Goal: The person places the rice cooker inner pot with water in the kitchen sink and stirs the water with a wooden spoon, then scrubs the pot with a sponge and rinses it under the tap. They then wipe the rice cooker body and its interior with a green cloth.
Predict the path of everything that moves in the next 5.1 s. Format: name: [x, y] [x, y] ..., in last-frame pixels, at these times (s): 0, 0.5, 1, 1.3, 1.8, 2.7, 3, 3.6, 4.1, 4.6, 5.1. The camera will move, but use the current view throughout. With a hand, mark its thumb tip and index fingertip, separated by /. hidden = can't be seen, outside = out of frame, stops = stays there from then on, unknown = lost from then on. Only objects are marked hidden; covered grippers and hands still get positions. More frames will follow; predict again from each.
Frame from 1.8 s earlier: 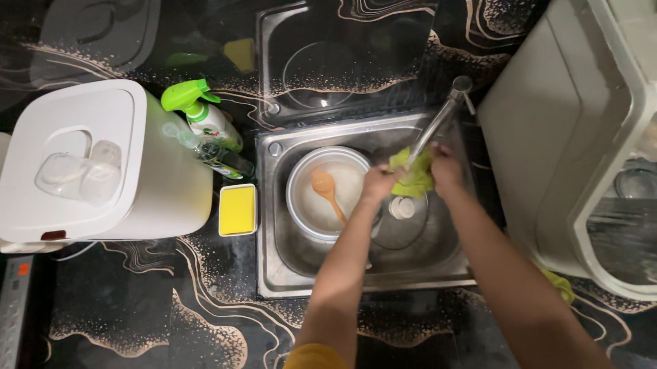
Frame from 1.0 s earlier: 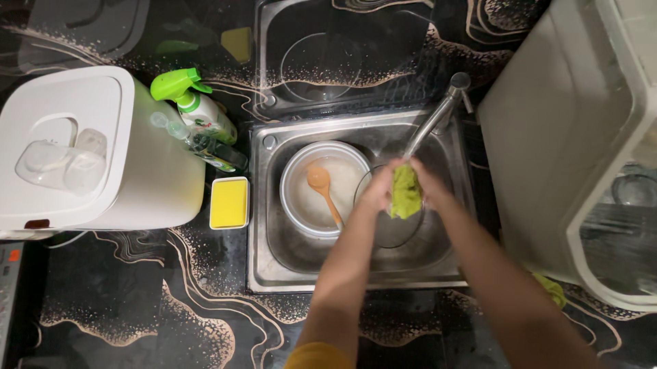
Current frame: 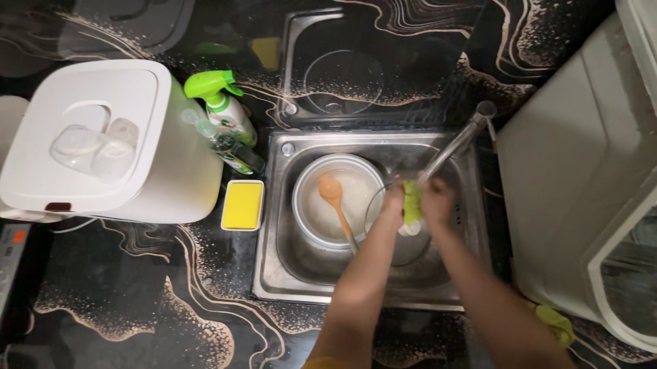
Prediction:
green cloth: [412, 202] [410, 196] [411, 198] [406, 198] [410, 193] [411, 186] [415, 190] [409, 191] [411, 189] [411, 205] [416, 195]
left hand: [398, 176]/[414, 183] [398, 175]/[410, 181] [405, 179]/[414, 185] [401, 177]/[412, 181] [400, 172]/[407, 179] [405, 167]/[409, 164] [410, 171]/[414, 163] [384, 167]/[397, 177] [388, 166]/[397, 169] [396, 180]/[412, 187] [407, 175]/[413, 178]
right hand: [423, 175]/[421, 182] [425, 171]/[420, 177] [425, 173]/[423, 178] [414, 175]/[412, 182] [419, 168]/[416, 177] [425, 172]/[424, 170] [427, 171]/[423, 167] [422, 165]/[417, 167] [421, 163]/[420, 167] [410, 169]/[412, 177] [433, 165]/[426, 170]

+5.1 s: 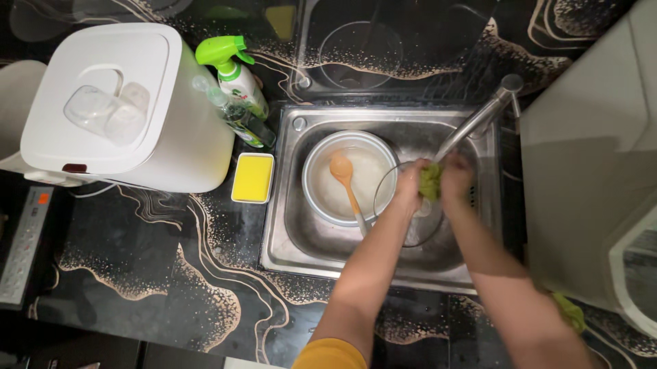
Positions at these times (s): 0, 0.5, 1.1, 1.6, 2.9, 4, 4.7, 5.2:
left hand: [423, 161]/[428, 164] [444, 160]/[436, 155] [412, 155]/[410, 154] [424, 162]/[425, 158] [433, 160]/[432, 169] [412, 152]/[430, 158] [426, 153]/[432, 165] [405, 156]/[410, 166]
right hand: [451, 151]/[443, 156] [464, 148]/[465, 145] [444, 173]/[443, 168] [440, 170]/[454, 164] [448, 188]/[449, 190] [454, 186]/[450, 186] [470, 161]/[497, 144] [476, 120]/[487, 104]

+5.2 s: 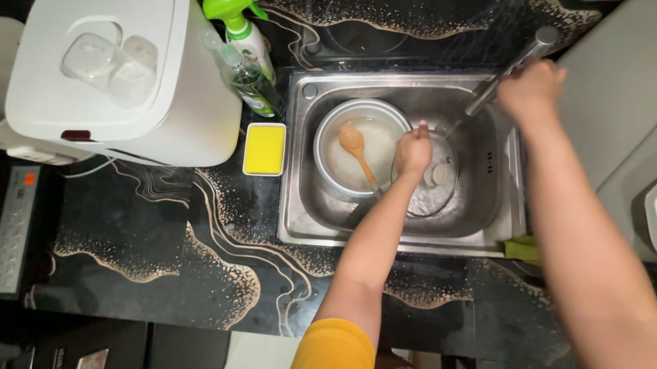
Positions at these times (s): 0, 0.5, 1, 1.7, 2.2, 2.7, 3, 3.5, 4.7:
green cloth: hidden [412, 149] [393, 144] [382, 162] [395, 147] [402, 164] [420, 140] [326, 169] outside
left hand: [425, 121]/[427, 133] [393, 134]/[396, 123] [362, 145]/[368, 141] [371, 138]/[377, 138] [386, 117]/[396, 135] [407, 152]/[399, 138] [357, 131]/[370, 127] [279, 186]/[276, 173] outside
right hand: [503, 81]/[514, 64] [420, 149]/[415, 145] [406, 144]/[409, 129] [387, 158]/[409, 127] [442, 151]/[442, 146] [409, 163]/[414, 151] [424, 140]/[421, 128] [327, 172]/[327, 152] [51, 127]/[42, 114]

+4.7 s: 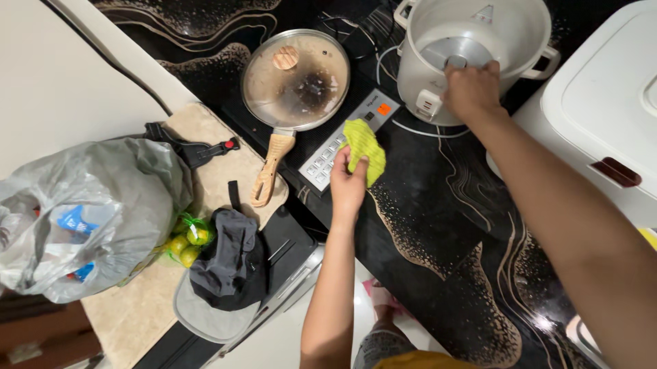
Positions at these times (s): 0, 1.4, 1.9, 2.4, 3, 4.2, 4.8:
green cloth: [363, 151] [333, 209] [407, 249] [504, 297] [509, 271] [407, 277] [435, 189]
white rice cooker body: [474, 51] [457, 191] [465, 246] [473, 263] [473, 263] [464, 230] [465, 251]
left hand: [364, 157]/[358, 145] [335, 227]/[320, 204] [406, 266]/[396, 241] [493, 306]/[488, 287] [468, 276]/[452, 231] [363, 204]/[371, 197] [387, 217]/[388, 198]
right hand: [447, 96]/[451, 81] [451, 255]/[458, 247] [473, 319]/[470, 313] [518, 314]/[519, 226] [547, 265]/[506, 237] [405, 282]/[400, 275] [451, 210]/[415, 199]

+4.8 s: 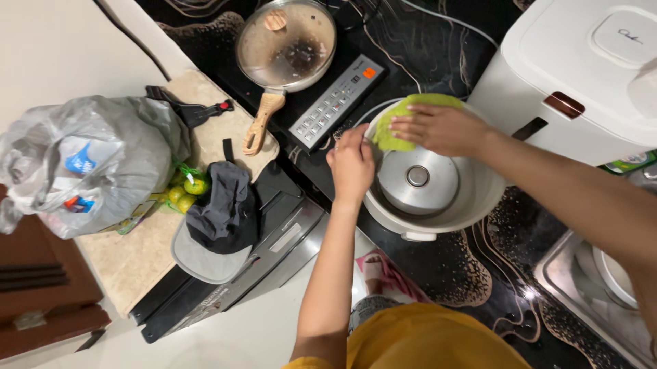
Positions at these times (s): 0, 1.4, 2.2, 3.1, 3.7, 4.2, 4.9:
green cloth: [409, 119] [447, 222] [501, 299] [513, 300] [521, 301] stops
white rice cooker body: [431, 167] [516, 267] [511, 247] [522, 249] stops
left hand: [366, 140]/[367, 125] [445, 224]/[443, 215] [512, 217]/[499, 226] [513, 186]/[503, 190] [491, 181]/[490, 188] [512, 198]/[493, 177] [555, 217]/[508, 184]
right hand: [422, 137]/[391, 129] [445, 219]/[445, 209] [545, 316]/[501, 292] [537, 308]/[525, 299] [537, 308]/[519, 287] [535, 306]/[523, 292] [536, 306]/[524, 298]

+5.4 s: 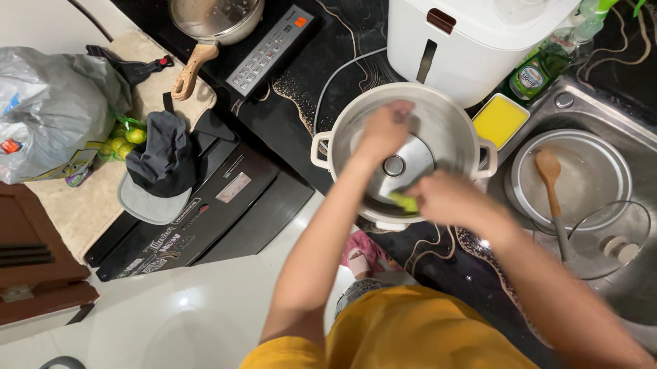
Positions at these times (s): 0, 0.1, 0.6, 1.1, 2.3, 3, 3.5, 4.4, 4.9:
green cloth: [404, 201] [423, 173] [393, 124] [387, 179] [355, 135] [425, 109] [351, 191] [331, 100] [329, 144]
white rice cooker body: [403, 155] [403, 155] [397, 152] [396, 148] [398, 153] [396, 158] [394, 160] [387, 148] [396, 144]
left hand: [407, 118]/[412, 104] [375, 116]/[383, 103] [329, 127]/[322, 110] [331, 126]/[327, 112] [324, 136]/[322, 117] [331, 135]/[322, 111] [323, 141]/[316, 115] [301, 141]/[288, 128] [295, 137]/[290, 125]
right hand: [422, 200]/[405, 196] [437, 177]/[421, 174] [400, 130]/[395, 122] [394, 195]/[384, 196] [367, 124]/[358, 117] [442, 138]/[440, 127] [344, 188]/[337, 181] [341, 111]/[323, 98] [326, 192]/[329, 184]

